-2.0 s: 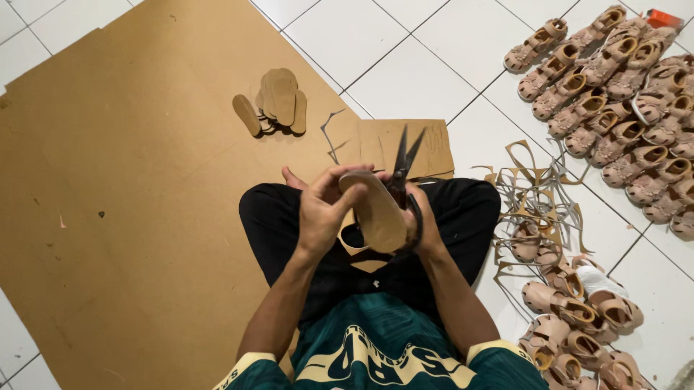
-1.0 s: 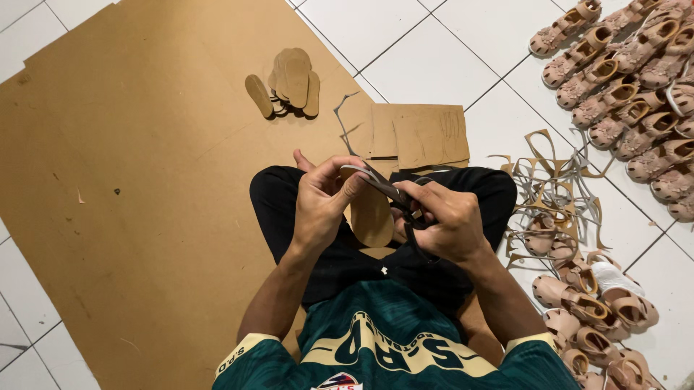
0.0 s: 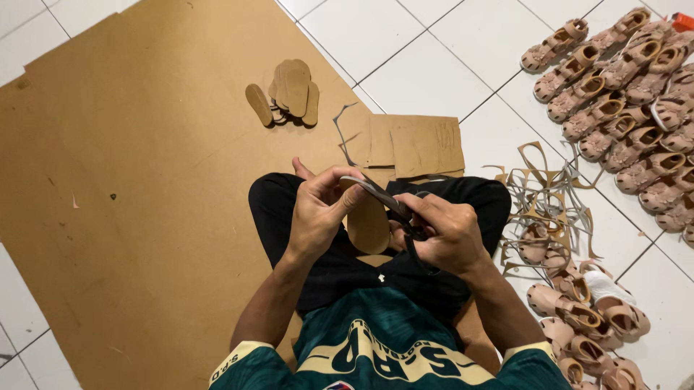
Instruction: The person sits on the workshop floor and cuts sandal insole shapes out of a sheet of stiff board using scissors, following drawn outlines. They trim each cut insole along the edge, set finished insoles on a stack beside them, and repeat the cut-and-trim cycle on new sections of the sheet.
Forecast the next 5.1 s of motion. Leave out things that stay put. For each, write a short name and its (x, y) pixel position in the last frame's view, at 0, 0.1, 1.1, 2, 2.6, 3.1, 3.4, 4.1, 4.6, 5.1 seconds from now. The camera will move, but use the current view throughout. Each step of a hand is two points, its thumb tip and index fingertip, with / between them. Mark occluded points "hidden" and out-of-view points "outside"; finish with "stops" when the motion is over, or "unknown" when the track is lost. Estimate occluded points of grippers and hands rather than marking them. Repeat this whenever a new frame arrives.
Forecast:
black scissors: (395, 206) (394, 206) (397, 213) (406, 181) (412, 192) (435, 206) (443, 205) (381, 221) (383, 203) (382, 205)
tan cut insole: (367, 219) (366, 219) (337, 221) (370, 150) (307, 113) (287, 97) stops
tan board piece with drawn insole outlines: (377, 177) (377, 177) (377, 177) (377, 177) (377, 177) (359, 199) (368, 176) (337, 115) (354, 131) (356, 138)
left hand: (364, 192)/(366, 181) (365, 190)/(366, 180) (356, 198)/(355, 182) (329, 163)/(348, 157) (288, 120)/(290, 108) (355, 190)/(331, 181) (357, 161)/(349, 154) (337, 130)/(331, 112) (341, 154)/(338, 133) (341, 152)/(340, 132)
right hand: (392, 229)/(396, 197) (393, 228)/(397, 196) (394, 235)/(405, 211) (381, 188)/(388, 173) (392, 197)/(393, 186) (419, 206)/(419, 199) (419, 201)/(430, 191) (377, 226)/(368, 224) (371, 210)/(370, 188) (374, 212)/(375, 207)

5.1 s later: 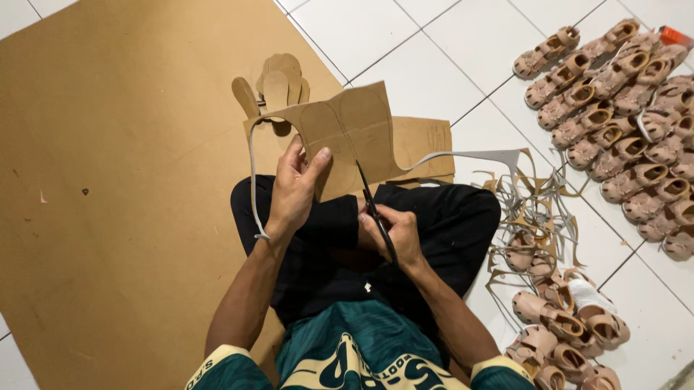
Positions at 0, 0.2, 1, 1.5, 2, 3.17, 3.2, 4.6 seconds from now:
black scissors: (371, 208) (372, 209) (370, 211) (378, 209) (377, 209) (384, 211) (384, 211) (385, 203)
tan board piece with drawn insole outlines: (345, 141) (347, 144) (346, 160) (349, 166) (350, 169) (358, 194) (359, 195) (360, 211)
left hand: (330, 153)/(329, 132) (336, 159)/(332, 142) (333, 155)/(329, 140) (342, 166)/(339, 152) (339, 152)/(337, 144) (352, 164)/(345, 173) (353, 166)/(344, 178) (361, 184)/(355, 189)

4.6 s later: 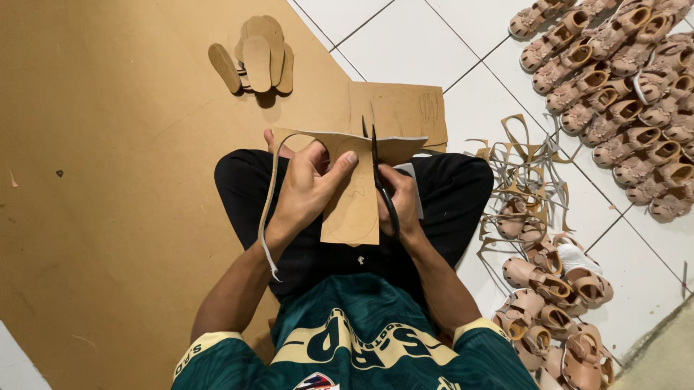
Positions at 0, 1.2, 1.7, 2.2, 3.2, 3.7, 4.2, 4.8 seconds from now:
black scissors: (377, 175) (381, 167) (362, 153) (364, 147) (372, 153) (366, 153) stops
tan board piece with drawn insole outlines: (351, 184) (334, 161) (308, 140) (312, 149) (310, 141) (307, 128) (302, 135) (304, 136)
left hand: (352, 156)/(346, 162) (297, 114)/(331, 103) (334, 127)/(321, 105) (340, 140)/(270, 127) (336, 137)/(326, 104) (338, 130)/(335, 115) (335, 135)/(342, 134) (337, 140)/(344, 133)
right hand: (365, 181)/(363, 175) (367, 173)/(367, 180) (352, 155)/(347, 151) (352, 153)/(350, 153) (359, 164)/(356, 158) (352, 161)/(351, 163) (349, 160)/(349, 152) (350, 161)/(351, 154)

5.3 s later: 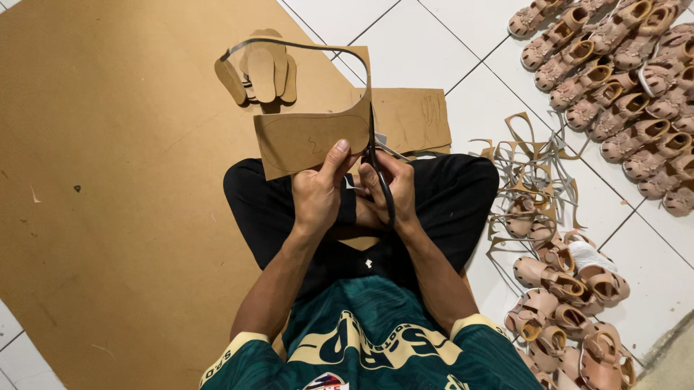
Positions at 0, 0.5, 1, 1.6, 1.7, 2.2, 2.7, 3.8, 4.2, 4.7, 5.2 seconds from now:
black scissors: (372, 157) (370, 159) (371, 159) (372, 163) (373, 163) (374, 166) (371, 158) (372, 169) (375, 171) (382, 177) (385, 182)
tan board piece with drawn insole outlines: (311, 139) (311, 130) (312, 132) (309, 124) (309, 123) (309, 113) (318, 110) (325, 105) (327, 107) (345, 118) (350, 127)
left hand: (341, 146)/(344, 138) (338, 141)/(332, 122) (340, 142)/(342, 140) (339, 141)/(341, 141) (338, 141)/(341, 140) (339, 139)/(338, 140) (342, 136)/(329, 129) (338, 136)/(330, 116) (341, 137)/(334, 118) (341, 130)/(332, 99) (349, 140)/(340, 108)
right hand: (360, 167)/(357, 163) (356, 167)/(353, 162) (360, 169)/(359, 172) (364, 175)/(357, 166) (363, 177)/(357, 168) (363, 179)/(362, 175) (361, 166)/(361, 164) (360, 183)/(359, 178) (361, 185)/(368, 183) (366, 185)/(367, 165) (372, 186)/(368, 173)

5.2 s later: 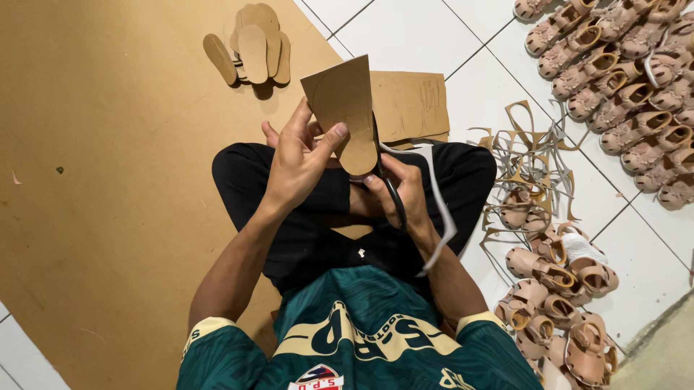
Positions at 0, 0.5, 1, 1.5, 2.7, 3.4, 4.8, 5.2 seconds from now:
black scissors: (381, 171) (381, 177) (387, 179) (383, 183) (383, 172) (381, 169) (364, 141) (364, 140)
tan board piece with drawn insole outlines: (345, 113) (346, 119) (352, 136) (351, 138) (356, 168) (350, 177) (326, 137) (326, 142)
left hand: (343, 127)/(335, 92) (348, 129)/(343, 94) (352, 129)/(345, 108) (347, 120)/(340, 97) (360, 146)/(359, 133) (357, 156)/(358, 144) (349, 126)/(268, 115) (345, 134)/(267, 122)
right hand: (366, 175)/(362, 161) (367, 180)/(362, 172) (368, 172)/(363, 164) (370, 177)/(361, 164) (368, 172)/(364, 163) (368, 177)/(366, 168) (353, 151)/(351, 144) (353, 152)/(350, 136)

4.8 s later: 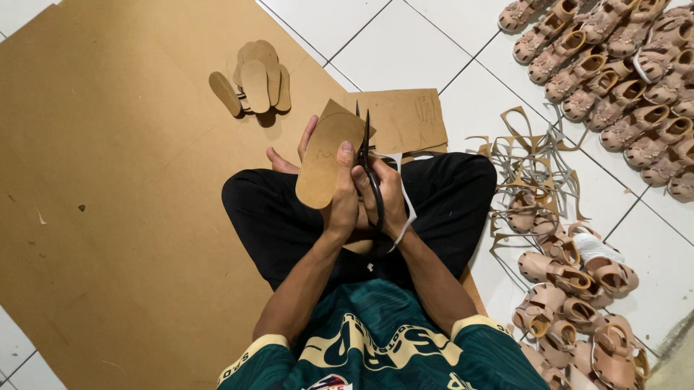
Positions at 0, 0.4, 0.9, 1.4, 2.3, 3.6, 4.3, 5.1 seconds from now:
tan board piece with drawn insole outlines: (327, 157) (327, 162) (327, 162) (323, 162) (316, 143) (318, 151) (318, 146) (313, 137)
left hand: (348, 145)/(271, 141) (345, 152)/(271, 147) (347, 153)/(269, 144) (345, 157)/(309, 126) (337, 144)/(344, 145) (342, 149)/(349, 153) (342, 150)/(346, 146) (332, 139)/(336, 135)

